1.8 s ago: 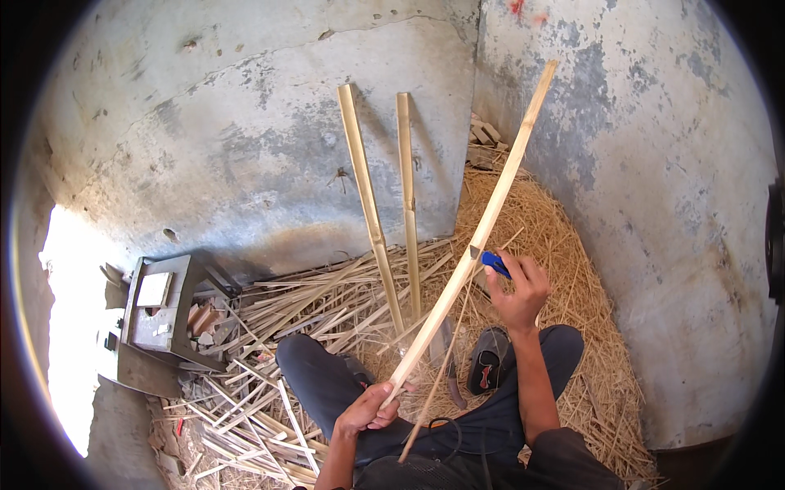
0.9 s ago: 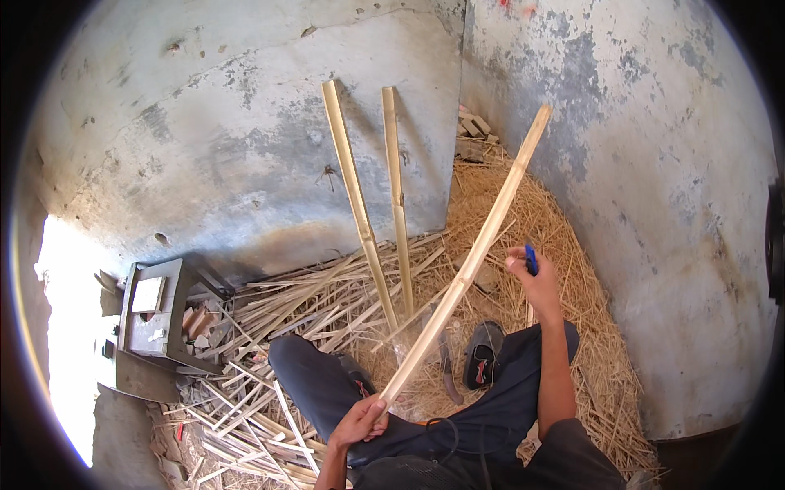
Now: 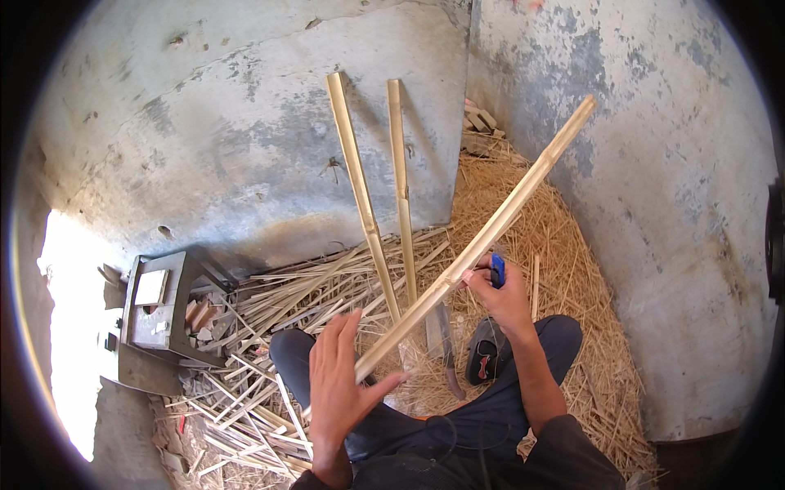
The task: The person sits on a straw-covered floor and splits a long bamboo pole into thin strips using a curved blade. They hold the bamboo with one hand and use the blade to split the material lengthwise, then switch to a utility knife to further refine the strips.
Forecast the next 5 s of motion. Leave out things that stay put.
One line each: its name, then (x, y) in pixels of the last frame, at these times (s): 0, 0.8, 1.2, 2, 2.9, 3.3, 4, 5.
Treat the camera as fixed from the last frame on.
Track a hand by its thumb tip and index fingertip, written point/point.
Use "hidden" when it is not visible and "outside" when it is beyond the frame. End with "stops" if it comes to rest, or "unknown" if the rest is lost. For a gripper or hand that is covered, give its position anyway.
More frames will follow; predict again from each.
long split bamboo strip: (466, 262) (431, 205) (440, 197) (440, 197) (440, 196) (437, 197) (438, 197) (446, 198)
blue utility knife: (498, 271) (502, 282) (502, 279) (502, 281) (508, 283) (499, 284) (523, 282) (509, 281)
left hand: (401, 370)/(357, 314) (394, 335)/(390, 336) (395, 341)/(394, 343) (394, 345)/(396, 348) (394, 346)/(395, 351) (393, 346)/(393, 351) (393, 348)/(394, 352) (400, 344)/(402, 345)
right hand: (466, 271)/(466, 269) (507, 293)/(502, 260) (507, 290)/(502, 258) (501, 290)/(492, 272) (513, 278)/(498, 295) (501, 290)/(487, 269) (526, 276)/(512, 302) (507, 294)/(501, 264)

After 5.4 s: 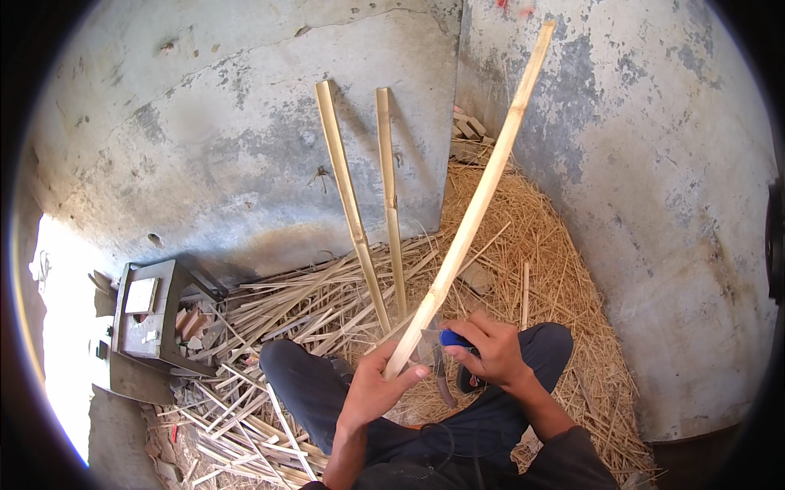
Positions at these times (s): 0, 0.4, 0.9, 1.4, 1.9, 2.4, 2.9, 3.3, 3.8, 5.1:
long split bamboo strip: (475, 214) (473, 218) (465, 233) (456, 233) (475, 247) (459, 260) (437, 274) (444, 308) (425, 286) (412, 271)
blue utility knife: (456, 339) (448, 343) (451, 332) (445, 329) (488, 298) (475, 306) (474, 277) (538, 217) (475, 263) (467, 263)
left hand: (424, 364)/(420, 347) (422, 354)/(426, 346) (419, 353)/(421, 348) (413, 351)/(408, 348) (416, 369)/(411, 365) (405, 357)/(404, 338) (388, 383)/(387, 371) (372, 416)/(370, 408) (364, 392)/(354, 382) (395, 336)/(387, 327)
right hand: (445, 352)/(450, 324) (441, 354)/(444, 326) (443, 345)/(446, 317) (438, 335)/(445, 311) (474, 301)/(483, 286) (462, 311)/(469, 289) (465, 282)/(471, 263) (527, 211)/(527, 208) (455, 263)/(447, 264) (433, 288)/(426, 265)

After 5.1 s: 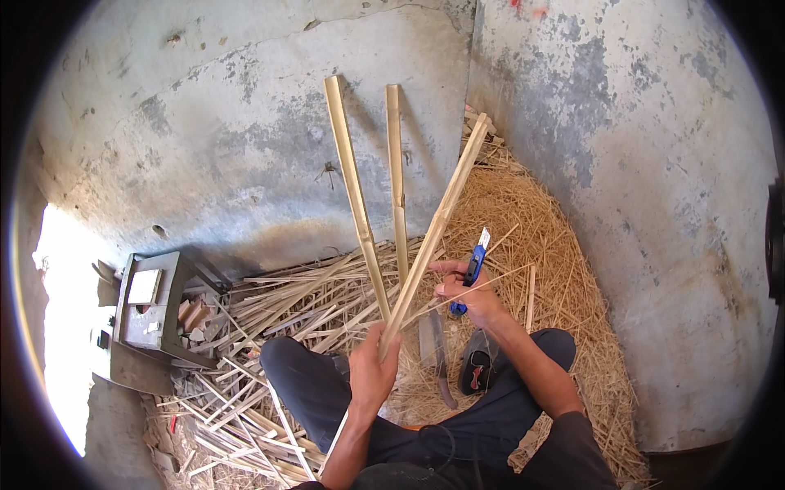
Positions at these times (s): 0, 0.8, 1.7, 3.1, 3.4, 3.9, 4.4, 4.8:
long split bamboo strip: (417, 272) (350, 257) (436, 241) (442, 260) (443, 301) (433, 285) (434, 290) (426, 313)
blue utility knife: (473, 266) (492, 273) (432, 343) (433, 336) (510, 257) (464, 321) (455, 319) (490, 266)
left hand: (397, 337)/(389, 328) (344, 345)/(339, 339) (395, 363)/(393, 354) (399, 364)/(390, 360) (400, 386)/(389, 384) (396, 381)/(383, 379) (400, 380)/(387, 378) (394, 392)/(382, 390)
right hand: (437, 290)/(431, 266) (493, 290)/(505, 286) (422, 354)/(432, 332) (429, 346)/(436, 328) (498, 261)/(505, 251) (452, 326)/(461, 310) (445, 325)/(454, 310) (475, 272)/(482, 262)

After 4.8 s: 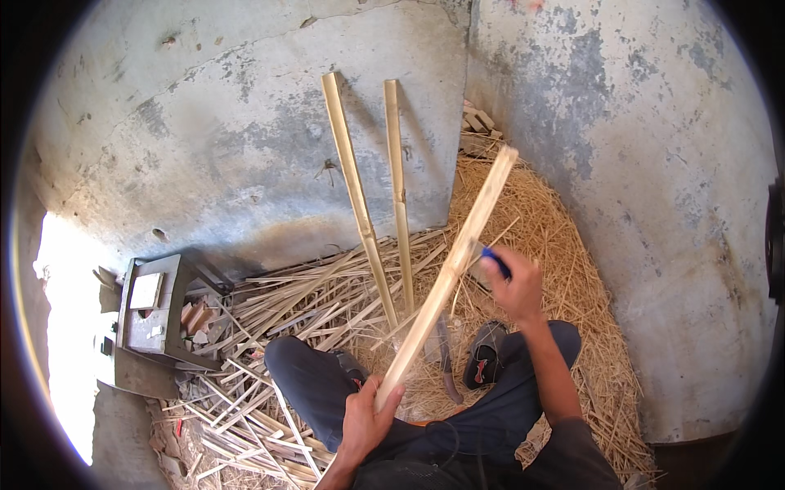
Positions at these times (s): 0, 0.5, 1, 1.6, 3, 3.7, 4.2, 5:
long split bamboo strip: (432, 309) (440, 313) (442, 313) (416, 344) (426, 331) (433, 316) (432, 318) (427, 340)
blue utility knife: (494, 260) (510, 255) (512, 255) (540, 227) (481, 305) (476, 312) (459, 321) (500, 284)
left hand: (401, 388)/(389, 387) (400, 401)/(380, 369) (436, 346)/(425, 327) (403, 387)/(391, 372) (407, 355)/(408, 341) (405, 358)/(420, 352) (410, 358)/(419, 352) (403, 374)/(418, 376)
right hand: (480, 266)/(487, 256) (499, 256)/(506, 249) (501, 259)/(510, 246) (529, 231)/(537, 235) (455, 313)/(454, 312) (467, 321)/(474, 300) (450, 329)/(458, 312) (487, 286)/(493, 273)

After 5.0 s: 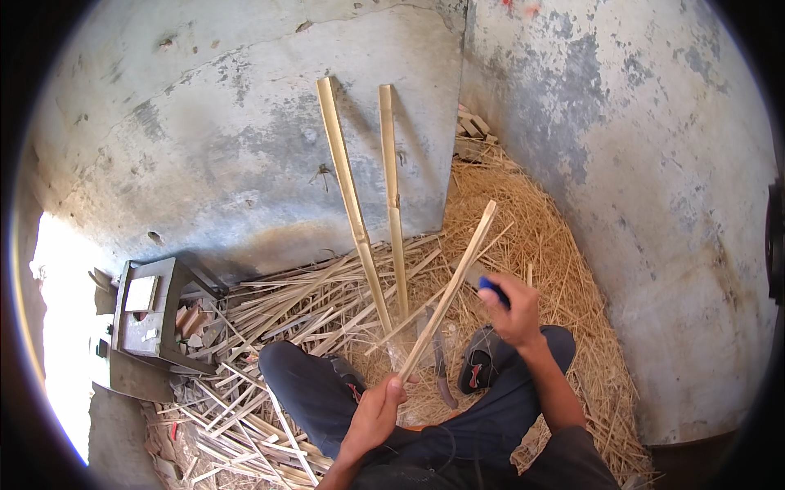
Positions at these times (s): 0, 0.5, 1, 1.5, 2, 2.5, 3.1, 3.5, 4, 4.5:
long split bamboo strip: (421, 345) (423, 330) (415, 339) (406, 345) (404, 356) (402, 375) (421, 348) (427, 344) (418, 345) (415, 347)
blue utility knife: (493, 289) (449, 329) (458, 303) (455, 298) (476, 265) (543, 217) (504, 278) (512, 279) (477, 326) (490, 325)
left hand: (396, 379)/(412, 381) (399, 365)/(416, 374) (393, 368)/(407, 377) (385, 374)/(398, 382) (383, 387)/(398, 396) (370, 405)/(385, 417) (379, 387)/(399, 404) (393, 382)/(405, 377) (399, 375)/(413, 385) (409, 368)/(412, 370)
right hand: (480, 291)/(487, 278) (439, 337)/(448, 321) (448, 310)/(458, 298) (444, 304)/(452, 293) (466, 265)/(473, 256) (531, 212)/(534, 215) (482, 272)/(476, 279) (487, 274)/(482, 279) (465, 330)/(472, 315) (463, 328)/(469, 307)

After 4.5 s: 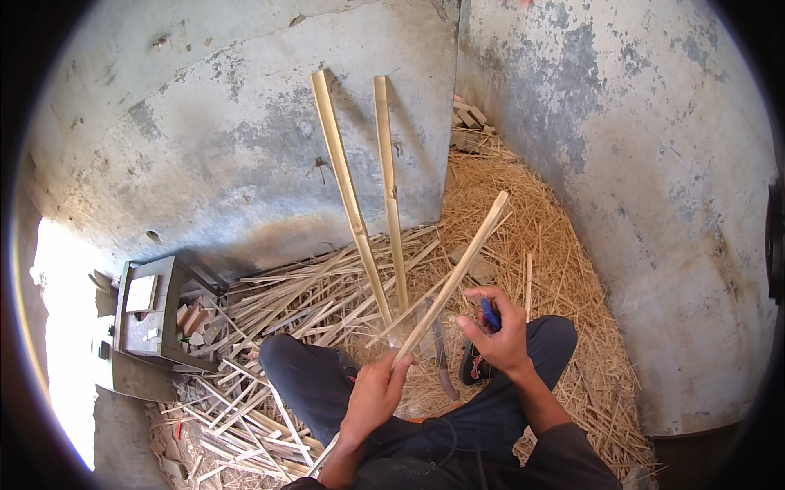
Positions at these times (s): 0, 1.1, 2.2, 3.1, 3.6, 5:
long split bamboo strip: (415, 338) (414, 340) (401, 327) (415, 330) (390, 347) (407, 336)
blue utility knife: (489, 315) (478, 321) (501, 297) (444, 330) (524, 269) (440, 331)
left hand: (408, 360)/(412, 361) (412, 357)/(409, 346) (397, 350)/(403, 349) (411, 353)/(411, 354) (385, 376)/(388, 382) (402, 353)/(394, 355)
right hand: (462, 318)/(468, 297) (451, 318)/(453, 316) (476, 297)/(476, 289) (433, 338)/(442, 322) (513, 268)/(518, 262) (433, 336)/(440, 322)

